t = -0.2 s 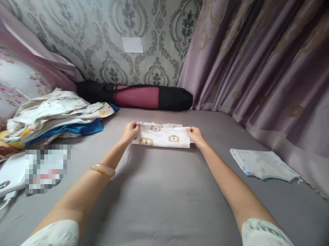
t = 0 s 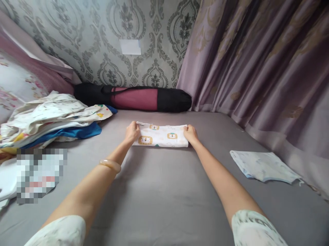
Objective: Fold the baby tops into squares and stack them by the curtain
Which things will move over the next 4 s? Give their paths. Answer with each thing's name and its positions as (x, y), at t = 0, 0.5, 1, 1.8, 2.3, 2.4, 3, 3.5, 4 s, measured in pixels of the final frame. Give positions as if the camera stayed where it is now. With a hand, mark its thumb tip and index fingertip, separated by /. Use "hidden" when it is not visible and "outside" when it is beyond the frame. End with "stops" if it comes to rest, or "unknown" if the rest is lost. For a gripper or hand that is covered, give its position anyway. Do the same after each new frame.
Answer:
left hand: (138, 125)/(140, 127) (140, 125)/(140, 125) (139, 126)/(136, 126) (158, 132)/(157, 127) (154, 131)/(148, 126) (153, 130)/(147, 126) (146, 129)/(139, 125) (149, 127)/(145, 122) (152, 130)/(148, 126)
right hand: (185, 127)/(185, 129) (183, 126)/(185, 128) (184, 128)/(185, 130) (160, 133)/(159, 127) (163, 133)/(165, 127) (165, 132)/(167, 126) (175, 131)/(180, 127) (171, 129)/(174, 124) (170, 131)/(172, 126)

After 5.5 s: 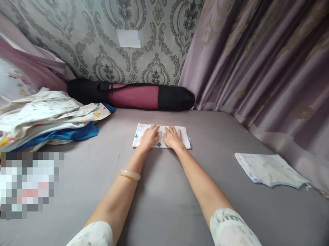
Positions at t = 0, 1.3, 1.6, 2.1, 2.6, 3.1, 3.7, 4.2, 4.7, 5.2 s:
left hand: (157, 132)/(160, 127) (134, 125)/(136, 123) (134, 125)/(135, 123) (128, 126)/(130, 124) (132, 125)/(135, 122) (139, 125)/(142, 123) (142, 126)/(145, 125) (143, 127)/(147, 125) (145, 128)/(149, 126) (150, 130)/(152, 128)
right hand: (165, 132)/(164, 127) (145, 131)/(148, 126) (141, 132)/(144, 126) (132, 132)/(135, 127) (145, 131)/(147, 124) (150, 131)/(151, 125) (161, 132)/(163, 127) (169, 133)/(170, 127) (176, 131)/(179, 126) (176, 131)/(178, 128)

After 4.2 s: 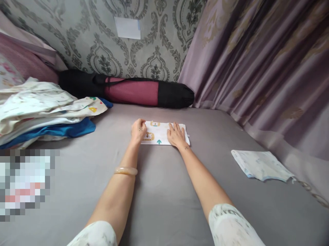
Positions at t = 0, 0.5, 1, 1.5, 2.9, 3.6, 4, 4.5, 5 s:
white lion-print baby top: (161, 133) (161, 133) (161, 133) (162, 134) (167, 134) (167, 136) (168, 141) (165, 141) (165, 141)
left hand: (143, 124)/(147, 122) (145, 125)/(148, 123) (150, 127)/(152, 125) (147, 125)/(148, 123) (146, 124)/(143, 125) (141, 137)/(146, 138) (144, 146)/(145, 147) (160, 137)/(160, 130) (160, 137)/(157, 131)
right hand: (169, 131)/(170, 124) (176, 129)/(179, 124) (176, 129)/(177, 125) (179, 129)/(176, 123) (191, 127)/(187, 125) (195, 140)/(186, 139) (189, 142)/(187, 142) (164, 137)/(161, 130) (164, 137)/(165, 130)

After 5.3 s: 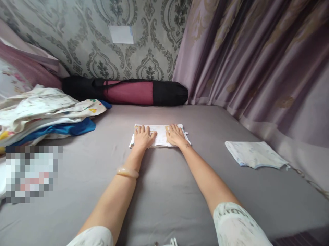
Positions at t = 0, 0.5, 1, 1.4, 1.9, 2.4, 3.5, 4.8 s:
left hand: (155, 132)/(148, 127) (149, 131)/(140, 127) (144, 128)/(142, 126) (144, 128)/(142, 127) (143, 129)/(142, 126) (136, 127)/(136, 123) (126, 127)/(129, 123) (154, 129)/(152, 123)
right hand: (167, 131)/(170, 126) (175, 131)/(177, 126) (170, 130)/(172, 126) (166, 130)/(168, 125) (161, 133)/(163, 127) (152, 134)/(154, 128) (131, 134)/(133, 128) (159, 131)/(159, 124)

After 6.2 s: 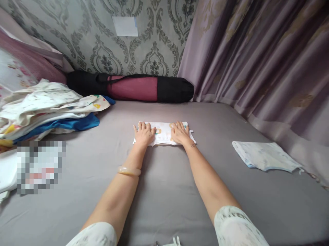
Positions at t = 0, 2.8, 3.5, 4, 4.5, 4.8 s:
white lion-print baby top: (164, 134) (175, 133) (256, 147) (271, 151) (271, 154) (262, 152)
left hand: (155, 127)/(150, 123) (166, 120)/(163, 121) (240, 140)/(232, 140) (259, 149)/(247, 148) (246, 151)/(242, 151) (244, 151)/(240, 152)
right hand: (173, 127)/(173, 123) (202, 134)/(201, 131) (277, 140)/(279, 141) (298, 146)/(301, 145) unknown

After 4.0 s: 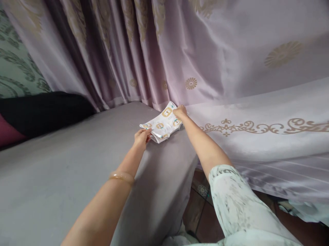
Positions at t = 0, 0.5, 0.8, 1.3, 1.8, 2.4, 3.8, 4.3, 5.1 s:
left hand: (153, 128)/(148, 131) (152, 133)/(149, 135) (151, 133)/(149, 135) (152, 133)/(149, 136) (151, 134)/(149, 136) (149, 137)/(148, 137) (119, 146)/(117, 150) (80, 163)/(82, 164) unknown

